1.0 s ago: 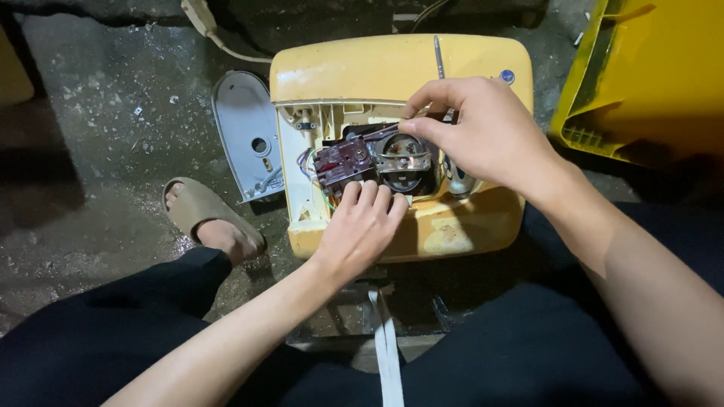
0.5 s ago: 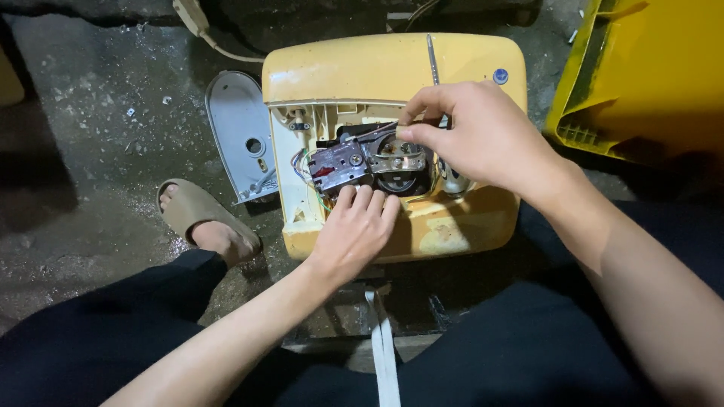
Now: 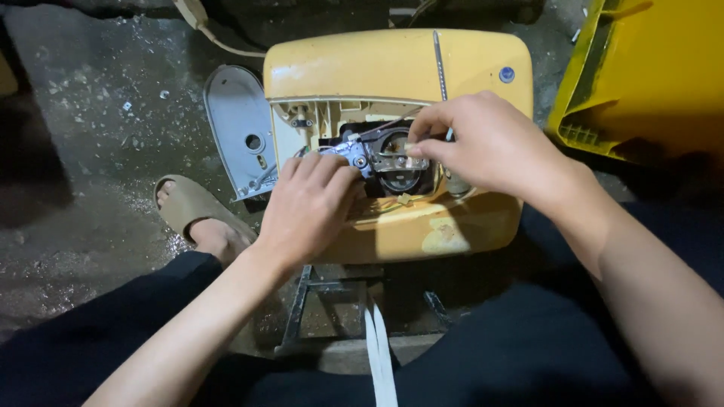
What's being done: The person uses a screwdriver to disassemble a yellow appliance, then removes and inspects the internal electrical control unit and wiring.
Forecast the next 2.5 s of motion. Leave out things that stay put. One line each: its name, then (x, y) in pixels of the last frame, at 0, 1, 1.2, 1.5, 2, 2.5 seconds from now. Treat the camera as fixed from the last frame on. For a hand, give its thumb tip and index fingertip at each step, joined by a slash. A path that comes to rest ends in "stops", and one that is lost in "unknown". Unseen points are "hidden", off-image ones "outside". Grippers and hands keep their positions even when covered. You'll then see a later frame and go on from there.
small steel wrench: (265, 175) hidden hidden hidden (231, 131) (206, 115)
left hand: (357, 186)/(352, 173) (265, 184)/(271, 166) (279, 165)/(274, 167) (273, 161)/(266, 160) (229, 121)/(226, 122) (202, 108)/(196, 106)
right hand: (409, 150)/(412, 145) (418, 158)/(420, 148) (417, 156)/(418, 144) (414, 154)/(420, 147) (411, 160)/(411, 157) (411, 162)/(404, 170)

